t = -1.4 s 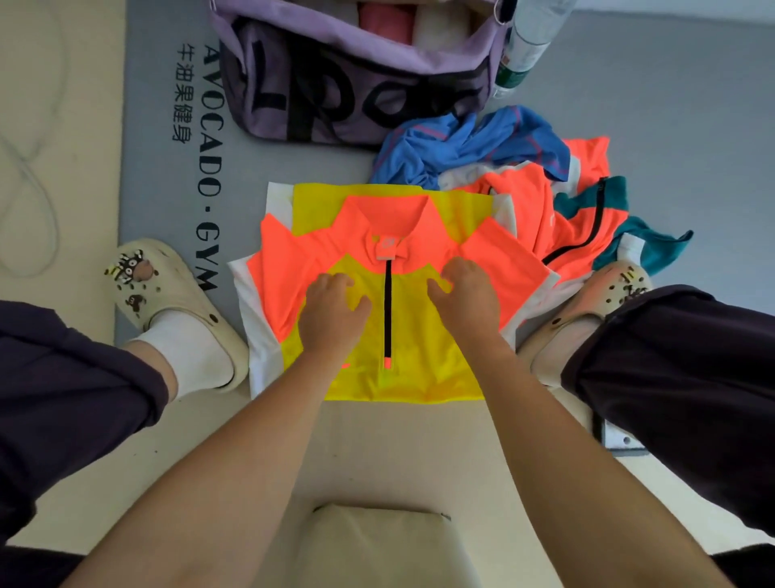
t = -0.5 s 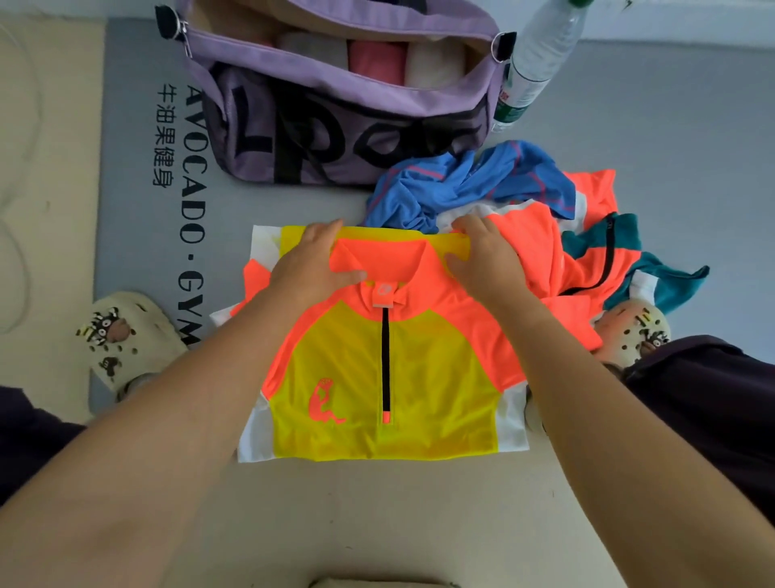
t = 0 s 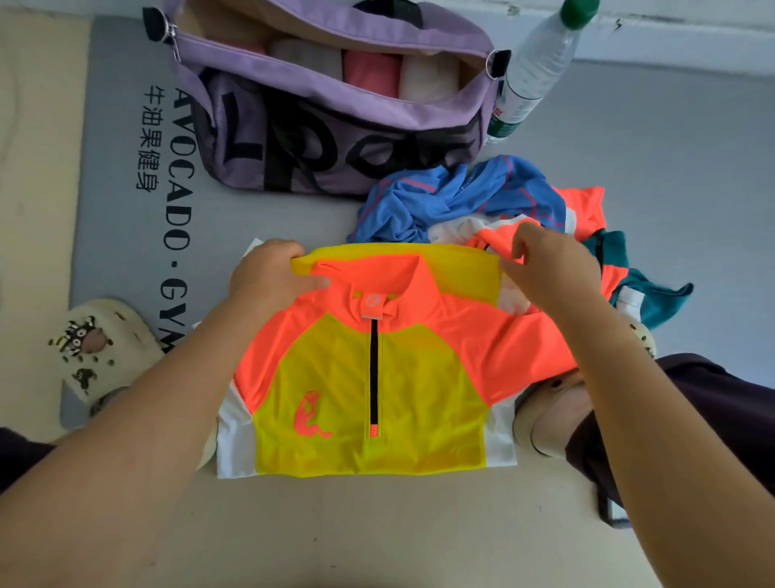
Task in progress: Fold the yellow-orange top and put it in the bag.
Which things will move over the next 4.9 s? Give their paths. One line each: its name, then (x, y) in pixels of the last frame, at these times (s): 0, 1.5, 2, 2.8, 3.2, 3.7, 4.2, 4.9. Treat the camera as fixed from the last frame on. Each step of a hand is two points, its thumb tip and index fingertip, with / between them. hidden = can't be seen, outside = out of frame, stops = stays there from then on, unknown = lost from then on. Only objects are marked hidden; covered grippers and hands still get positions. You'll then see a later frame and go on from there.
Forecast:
yellow-orange zip top: (373, 361) (369, 321) (363, 321) (375, 339) (368, 324) stops
left hand: (329, 278)/(297, 277) (312, 248)/(298, 255) (444, 340)/(425, 289) (505, 370)/(489, 342) (421, 339)/(415, 333) (408, 352)/(397, 332) (400, 374)/(392, 310) (359, 323)/(343, 306)
right hand: (504, 259)/(521, 255) (419, 246)/(437, 249) (517, 308)/(533, 297) (486, 323)/(500, 346) (482, 304)/(465, 277) (490, 269)/(481, 260) (497, 270)/(488, 258) (444, 270)/(463, 251)

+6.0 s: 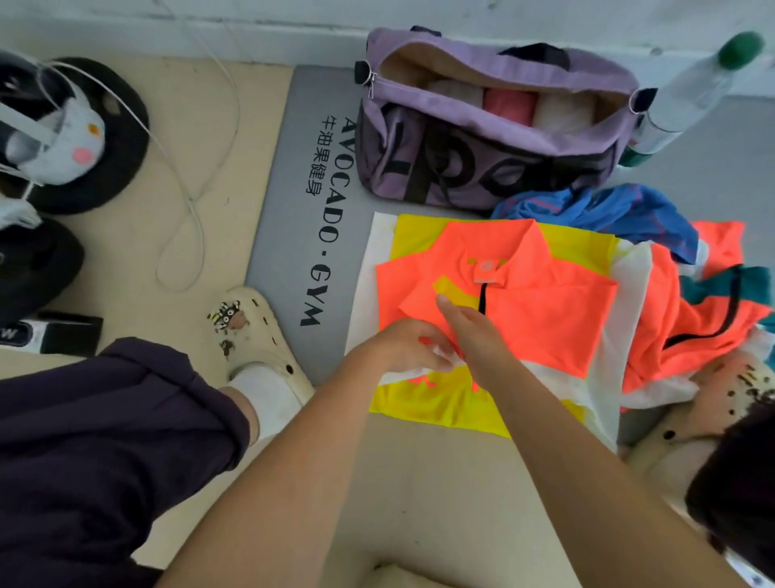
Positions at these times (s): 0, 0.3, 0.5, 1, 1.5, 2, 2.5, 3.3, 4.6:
yellow-orange zip top: (484, 325) (486, 323) (486, 320) (485, 318) (485, 316) (484, 319) (482, 323) (486, 330) (459, 318)
left hand: (448, 366)/(453, 358) (419, 320)/(431, 310) (419, 299)/(424, 285) (389, 281)/(386, 281) (395, 286)/(397, 272) (429, 343)/(419, 317) (463, 370)/(454, 326) (598, 396)/(597, 394) (514, 352)/(516, 349)
right hand: (437, 299)/(437, 322) (435, 343)/(444, 322) (461, 332)/(460, 333) (468, 329)/(472, 339) (467, 308)/(476, 314) (458, 338)/(473, 347) (553, 364)/(573, 377) (596, 411)/(598, 419) (531, 257)/(546, 264)

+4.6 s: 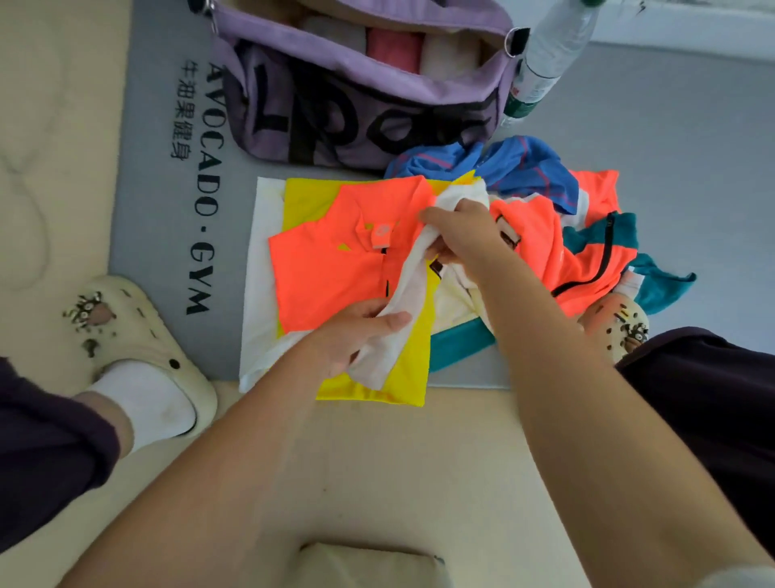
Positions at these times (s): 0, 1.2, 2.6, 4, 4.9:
yellow-orange zip top: (354, 289) (303, 288) (366, 338) (347, 321) (302, 267)
left hand: (410, 319)/(414, 314) (256, 314)/(242, 323) (344, 301)/(325, 281) (279, 293)/(261, 307) (306, 356)/(281, 373)
right hand: (423, 217)/(437, 224) (338, 314)/(354, 326) (452, 284)/(466, 292) (418, 297)/(441, 278) (389, 318)/(404, 321)

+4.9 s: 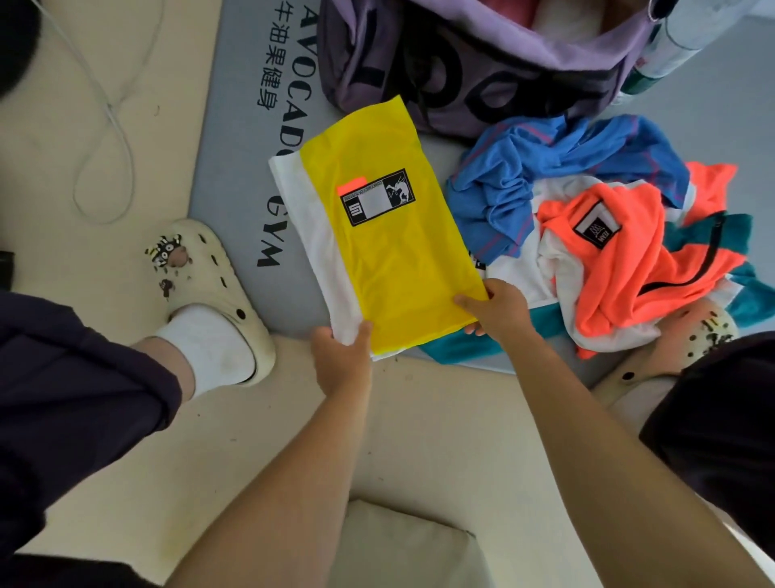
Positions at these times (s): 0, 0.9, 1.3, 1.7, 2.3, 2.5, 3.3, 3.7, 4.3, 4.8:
yellow-orange zip top: (375, 233) (372, 244) (379, 242) (413, 262) (411, 261) (380, 258) (372, 244) (373, 246) (373, 228) (373, 223)
left hand: (369, 322)/(343, 336) (333, 302)/(328, 332) (347, 252)/(331, 260) (371, 256)/(355, 276) (378, 275)/(374, 274) (344, 255)/(335, 260) (325, 247)/(319, 255) (325, 251)/(325, 255) (324, 232)/(321, 185) (309, 213)/(307, 203)
right hand: (456, 295)/(470, 300) (450, 296)/(468, 310) (413, 212)/(434, 198) (463, 246)/(485, 257) (459, 257)/(482, 267) (428, 264)/(442, 259) (427, 238)/(435, 249) (424, 245)/(428, 245) (435, 234)/(436, 193) (442, 219)/(440, 196)

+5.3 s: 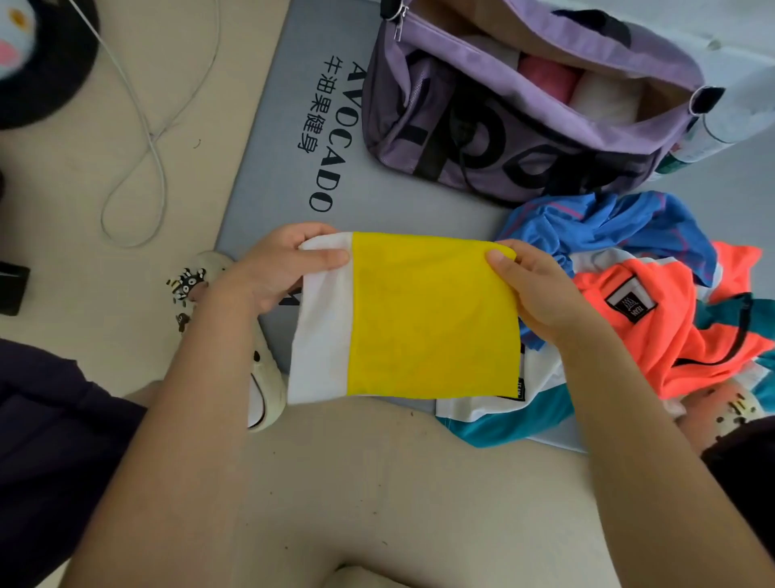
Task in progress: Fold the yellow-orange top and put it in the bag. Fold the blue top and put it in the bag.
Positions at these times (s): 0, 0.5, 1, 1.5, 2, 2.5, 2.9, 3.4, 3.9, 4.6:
yellow-orange zip top: (409, 315) (397, 288) (403, 273) (407, 274) (413, 274) (568, 94) (542, 46) (518, 77) (599, 64) hidden
left hand: (347, 258)/(351, 246) (356, 280)/(339, 277) (364, 309)/(372, 337) (367, 269)/(341, 294) (383, 273)/(363, 279) (510, 84)/(494, 72) (491, 51)/(458, 41) (478, 62)/(447, 52) (525, 113)/(509, 105) unknown
right hand: (488, 252)/(479, 254) (439, 292)/(457, 296) (459, 316)/(472, 329) (464, 289)/(492, 281) (453, 273)/(467, 289) (643, 114)/(627, 120) (591, 70)/(583, 82) (553, 91)/(577, 98) (601, 192)/(632, 190) unknown

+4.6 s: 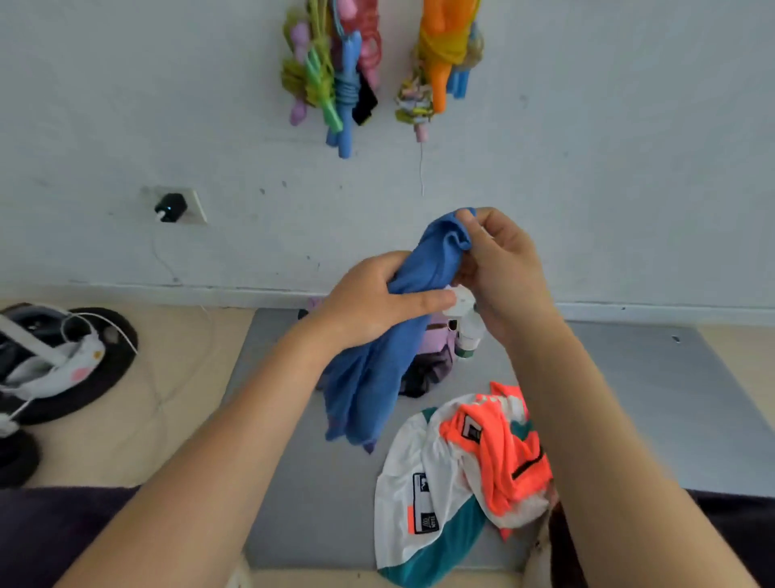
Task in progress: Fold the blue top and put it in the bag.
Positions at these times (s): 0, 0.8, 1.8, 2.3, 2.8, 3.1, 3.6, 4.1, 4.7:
blue top with pink seams: (387, 333) (404, 428) (425, 408) (386, 423) (419, 499) (402, 471) (407, 448) (398, 467) (392, 482)
left hand: (453, 295)/(438, 283) (405, 405)/(399, 380) (378, 363)/(322, 362) (397, 323)/(416, 341) (456, 479)/(480, 385) (409, 360)/(414, 358) (384, 328)/(389, 363) (443, 394)/(429, 397) (459, 428)/(411, 435)
right hand: (454, 217)/(448, 231) (450, 322)/(439, 339) (514, 302)/(506, 324) (381, 435)/(374, 397) (423, 428)/(398, 435) (441, 397)/(432, 382) (462, 344)/(459, 366) (429, 374)/(436, 387) (431, 377)/(454, 392)

